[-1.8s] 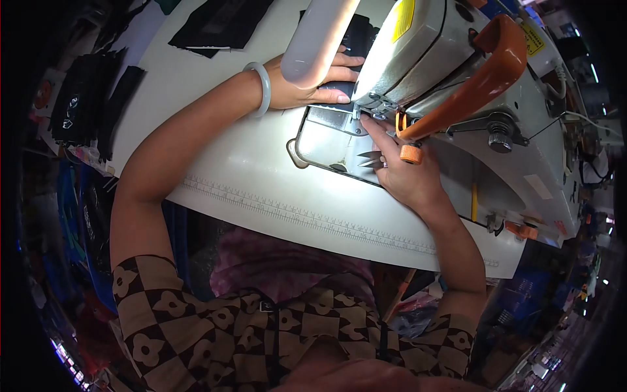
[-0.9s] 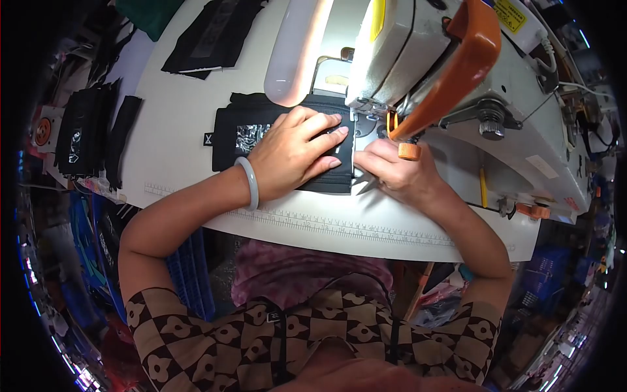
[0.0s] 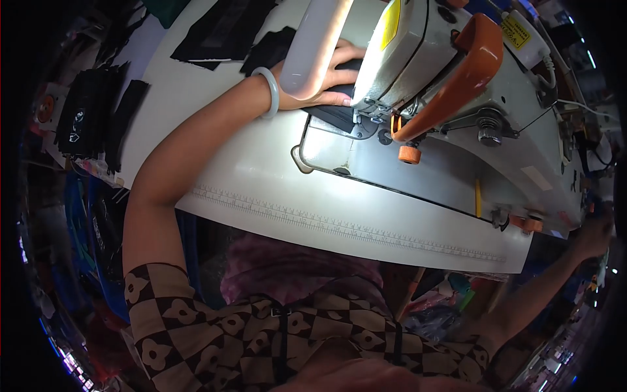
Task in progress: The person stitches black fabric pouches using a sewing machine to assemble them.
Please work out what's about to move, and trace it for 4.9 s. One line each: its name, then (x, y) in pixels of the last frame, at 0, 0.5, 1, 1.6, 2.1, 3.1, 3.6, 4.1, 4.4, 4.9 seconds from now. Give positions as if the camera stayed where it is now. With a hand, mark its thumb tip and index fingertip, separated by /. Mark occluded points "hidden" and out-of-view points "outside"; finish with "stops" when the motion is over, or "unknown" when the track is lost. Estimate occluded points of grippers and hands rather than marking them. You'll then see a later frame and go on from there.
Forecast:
black fabric pouch: (299, 78) (341, 37) (343, 51) stops
black fabric pouch: (124, 120) (124, 120) (118, 111) (289, 207) (299, 233) (311, 255) (307, 198) (315, 181) (316, 174) (319, 167)
metal thread snips: hidden hidden hidden (358, 167) (358, 214) (358, 263) (355, 211) (371, 172) (372, 165) (373, 175)
left hand: (349, 100)/(365, 79) (354, 77)/(367, 57) (120, 123)/(116, 114) (275, 229)/(284, 199) (276, 225)/(278, 185) (303, 254)/(296, 242) (324, 189)/(336, 163) (332, 178)/(352, 144) (338, 171)/(355, 138) (343, 161)/(349, 135)
right hand: (605, 217)/(603, 214) (564, 230)/(559, 225) (519, 230)/(506, 218) (323, 174)/(322, 165) (328, 225)/(329, 198) (332, 255)/(342, 244) (352, 196)/(345, 179) (386, 162)/(363, 141) (391, 158)/(366, 135) (387, 165)/(363, 147)

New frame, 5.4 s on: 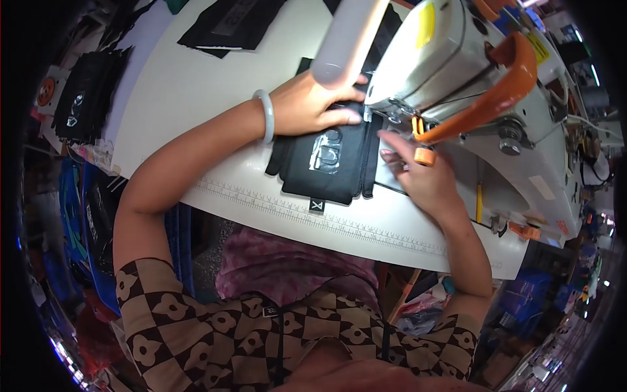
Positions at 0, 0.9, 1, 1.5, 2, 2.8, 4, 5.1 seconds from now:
black fabric pouch: (380, 37) (298, 5) (253, 17) (237, 21) stops
black fabric pouch: (328, 137) (336, 130) (336, 130) (330, 126) (328, 124) (346, 62) (285, 124) (295, 87)
metal thread snips: (397, 165) (386, 194) (385, 197) (378, 215) (376, 217) (383, 160) (383, 174) (384, 168)
left hand: (355, 119)/(359, 96) outside (215, 6)/(208, 4) (328, 202)/(341, 189) (328, 195)/(345, 184) (345, 119)/(352, 114) (349, 146)/(359, 127) (348, 125)/(359, 117)
right hand: (398, 161)/(390, 140) (432, 139)/(439, 125) (431, 139)/(439, 127) (372, 197)/(361, 185) (373, 198)/(362, 187) (388, 158)/(380, 129) (388, 158)/(371, 138) (400, 166)/(374, 133)

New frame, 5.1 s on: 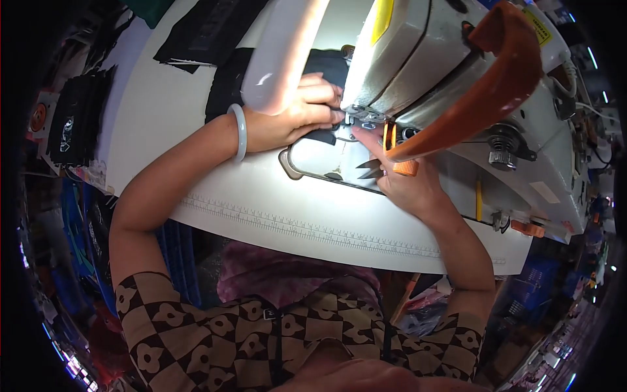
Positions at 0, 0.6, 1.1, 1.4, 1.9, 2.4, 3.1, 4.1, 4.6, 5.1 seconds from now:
black fabric pouch: (276, 90) (268, 102) (303, 189) (302, 185) (309, 150) (318, 98) (279, 119) (273, 137) (274, 124) (286, 86)
metal thread snips: (371, 170) (374, 165) (366, 177) (365, 188) (365, 198) (367, 186) (372, 173) (341, 188) (363, 189) hidden
left hand: (326, 129)/(338, 120) (324, 126)/(332, 116) (321, 155)/(336, 133) (318, 164)/(332, 132) (321, 197)/(327, 147) (331, 133)/(341, 88) (311, 115)/(310, 72) (317, 153)/(335, 136) (326, 148)/(334, 120) (332, 110)/(340, 89)
right hand: (389, 166)/(358, 134) (379, 156)/(362, 133) (384, 160)/(351, 143) (379, 171)/(350, 158) (369, 178)/(349, 168) (380, 170)/(353, 152) (389, 163)/(354, 132) (353, 163)/(339, 157) (372, 173)/(348, 152) (503, 240)/(498, 223)

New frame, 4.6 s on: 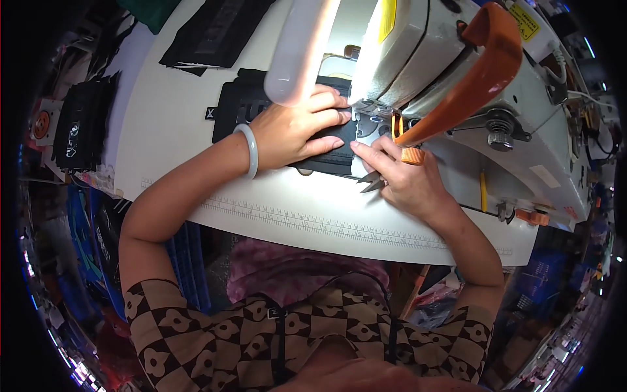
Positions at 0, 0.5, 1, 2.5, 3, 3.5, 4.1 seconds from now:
black fabric pouch: (284, 122) (294, 85) (323, 62) (331, 43) stops
black fabric pouch: (82, 125) (82, 125) (82, 125) (91, 136) (79, 137) (104, 131) (159, 219)
metal thread snips: (372, 182) hidden hidden (439, 233) (388, 257) (375, 257) hidden
left hand: (335, 144)/(342, 117) (340, 108)/(346, 88) (352, 83)/(344, 73) (115, 145)/(109, 126) (105, 143)/(104, 128) (109, 139)/(94, 122) (154, 221)/(138, 210)
right hand: (380, 167)/(356, 148) (509, 226)/(503, 211) (587, 203)/(584, 196) (425, 210)/(424, 197) (359, 235)/(355, 224) (348, 236)/(340, 231) (265, 246)/(258, 215)

